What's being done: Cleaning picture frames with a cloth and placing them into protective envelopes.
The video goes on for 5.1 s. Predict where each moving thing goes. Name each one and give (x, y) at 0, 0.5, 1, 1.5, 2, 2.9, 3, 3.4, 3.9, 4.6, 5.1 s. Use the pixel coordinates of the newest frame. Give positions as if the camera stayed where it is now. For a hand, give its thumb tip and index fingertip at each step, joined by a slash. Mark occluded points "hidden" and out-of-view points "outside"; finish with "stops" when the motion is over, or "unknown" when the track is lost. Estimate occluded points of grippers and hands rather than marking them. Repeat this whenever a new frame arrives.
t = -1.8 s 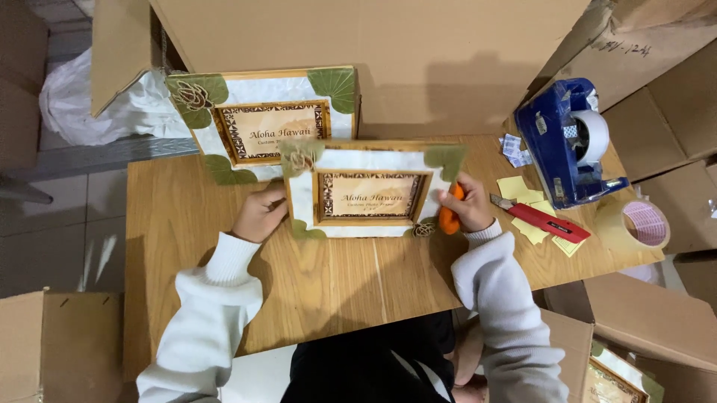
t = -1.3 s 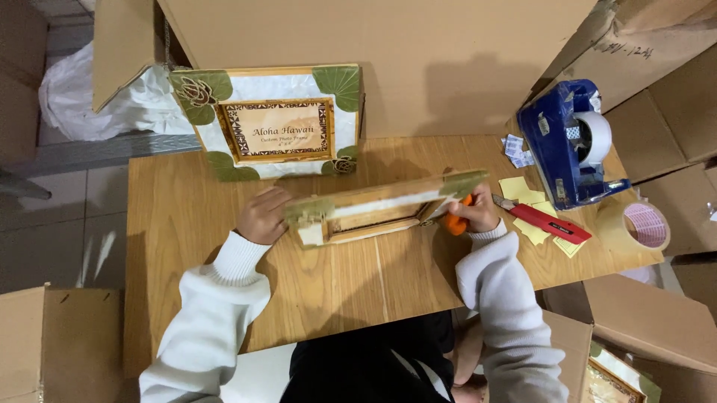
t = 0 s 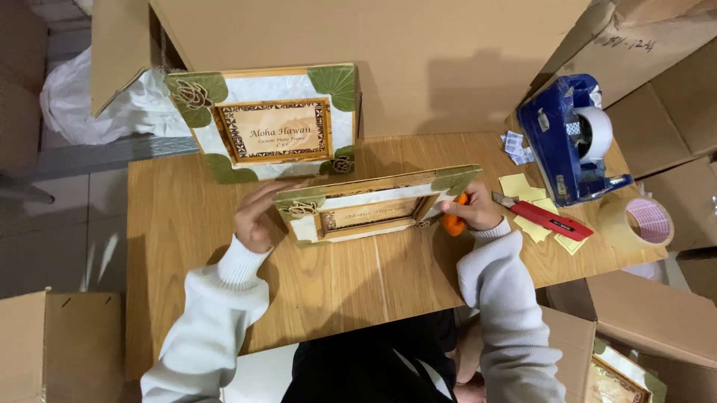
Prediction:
green and white Aloha Hawaii picture frame: (374, 208) (375, 206) (372, 204) (359, 224) (382, 248) stops
orange cloth: (454, 217) (453, 217) (454, 212) (447, 223) (445, 183) (335, 206) (341, 207) (399, 204) (445, 212) (431, 231) (455, 245)
left hand: (260, 235)/(300, 194) (320, 224)/(286, 224) (318, 209)/(302, 194) (293, 178)/(291, 172) (323, 205)/(314, 192) (336, 235)/(318, 189) (335, 235)/(318, 193) (337, 232)/(322, 195) (339, 231)/(328, 192) (340, 222)/(324, 197) (338, 221)/(323, 196)
right hand: (438, 207)/(439, 202) (437, 205)/(436, 205) (437, 185)/(443, 197) (409, 208)/(431, 217) (441, 176)/(445, 157) (353, 216)/(325, 216) (361, 217)/(331, 216) (414, 217)/(396, 213) (457, 231)/(438, 219) (444, 254)/(421, 236) (457, 242)/(452, 253)

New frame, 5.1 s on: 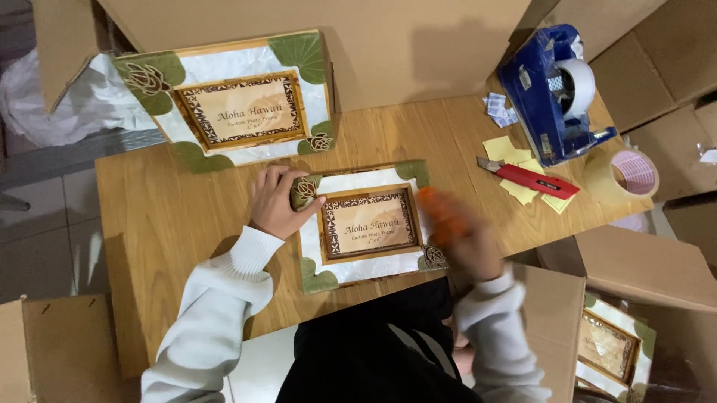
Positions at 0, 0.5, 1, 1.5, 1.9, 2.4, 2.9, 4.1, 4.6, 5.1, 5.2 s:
green and white Aloha Hawaii picture frame: (367, 225) (357, 212) (357, 211) (358, 211) (354, 217) (356, 218) (354, 218) (353, 222) stops
orange cloth: (441, 215) (398, 215) (414, 222) (303, 248) (293, 216) (286, 218) (347, 210) (318, 223) (403, 214) (391, 207) (391, 220)
left hand: (322, 202)/(304, 178) (307, 191)/(289, 170) (308, 189)/(287, 170) (289, 176)/(283, 160) (277, 175)/(285, 162) (278, 175)/(284, 164) (275, 175)/(285, 175) (289, 183)/(284, 178) (289, 183)/(285, 178) (299, 189)/(283, 178) (301, 188)/(283, 177)
right hand: (443, 212)/(439, 224) (393, 229)/(380, 212) (409, 242)/(402, 222) (306, 246)/(291, 225) (308, 240)/(281, 227) (295, 242)/(272, 227) (347, 230)/(332, 206) (337, 251)/(297, 244) (424, 231)/(400, 224) (394, 235)/(382, 224) (399, 249)/(386, 236)

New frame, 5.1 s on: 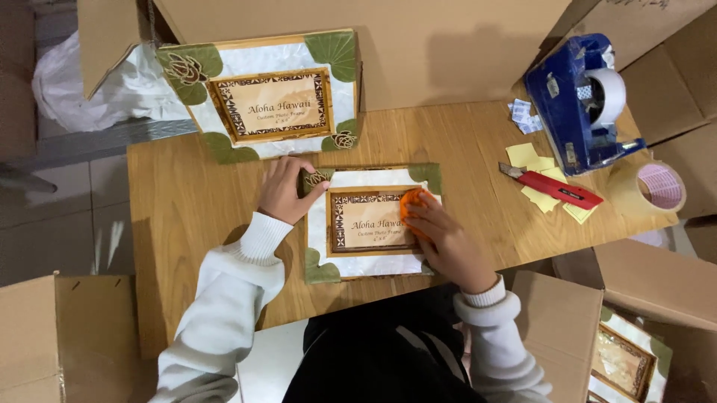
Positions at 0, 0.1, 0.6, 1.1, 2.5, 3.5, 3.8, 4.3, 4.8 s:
green and white Aloha Hawaii picture frame: (374, 222) (375, 222) (375, 222) (376, 222) (375, 221) (380, 209) (381, 207) (375, 205) (378, 199)
orange cloth: (414, 208) (414, 221) (403, 194) (341, 213) (427, 201) (443, 197) (442, 197) (375, 191) (348, 188)
left hand: (324, 185)/(309, 174) (325, 185)/(309, 173) (325, 184)/(309, 173) (325, 184)/(310, 174) (323, 182)/(310, 170) (318, 179)/(316, 157) (314, 178)/(307, 169) (313, 180)/(304, 163) (316, 179)/(301, 151)
right hand: (416, 236)/(404, 224) (421, 250)/(408, 236) (399, 227)/(392, 195) (359, 239)/(326, 221) (421, 218)/(420, 197) (439, 206)/(444, 184) (439, 208)/(444, 186) (379, 217)/(360, 195) (371, 217)/(342, 194)

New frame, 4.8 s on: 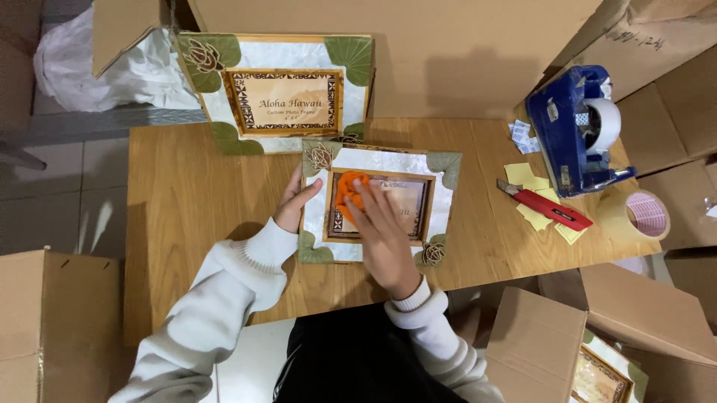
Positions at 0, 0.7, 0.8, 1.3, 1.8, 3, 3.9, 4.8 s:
orange cloth: (352, 193) (370, 190) (344, 187) (357, 235) (433, 197) (408, 190) (367, 216) (402, 197)
right hand: (372, 223)/(345, 198) (373, 223)/(356, 189) (352, 229)/(331, 191) (376, 244)/(355, 234) (439, 216)/(431, 194) (405, 218)/(414, 181) (374, 226)/(354, 218) (413, 234)/(394, 199)

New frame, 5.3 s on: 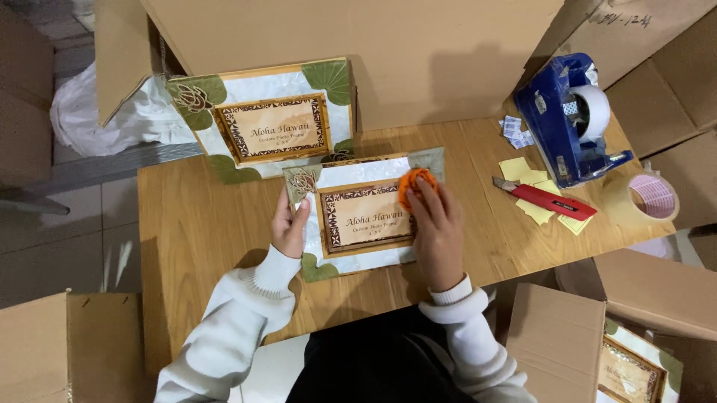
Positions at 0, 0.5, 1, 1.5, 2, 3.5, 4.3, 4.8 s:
orange cloth: (416, 188) (383, 234) (342, 200) (334, 249) (377, 190) (357, 246) (363, 174) (336, 241)
right hand: (420, 214)/(405, 196) (387, 264)/(371, 247) (350, 221)/(337, 198) (357, 250)/(338, 258) (391, 212)/(368, 192) (376, 269)/(357, 253) (357, 197)/(357, 165) (347, 265)/(318, 253)

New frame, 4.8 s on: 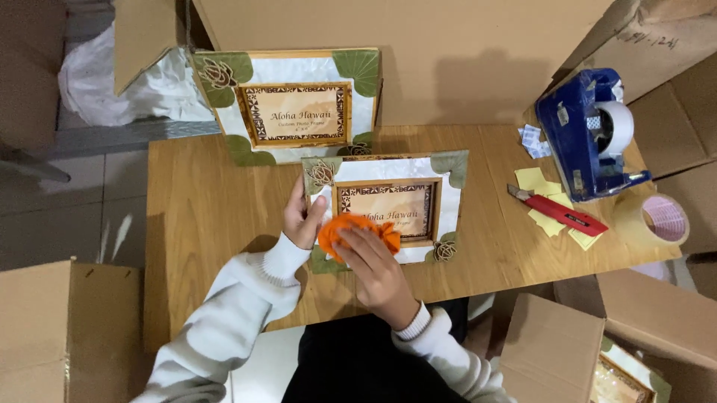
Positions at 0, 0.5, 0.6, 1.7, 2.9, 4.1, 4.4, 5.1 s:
green and white Aloha Hawaii picture frame: (387, 212) (388, 204) (383, 197) (410, 214) (392, 219) (365, 210) (431, 203) (420, 227)
orange cloth: (352, 235) (381, 275) (391, 274) (357, 266) (444, 217) (445, 227) (509, 226) (505, 225)
left hand: (322, 198)/(306, 167) (325, 206)/(298, 180) (319, 209)/(291, 183) (333, 270)/(321, 253) (337, 264)/(314, 245) (307, 258)/(256, 257) (345, 251)/(308, 226) (354, 254)/(339, 231)
right hand: (362, 260)/(333, 246) (393, 297)/(374, 291) (416, 298)/(390, 286) (354, 302)/(340, 294) (453, 203)/(442, 186) (460, 196)/(455, 183) (543, 193)/(545, 181) (532, 221)/(527, 181)

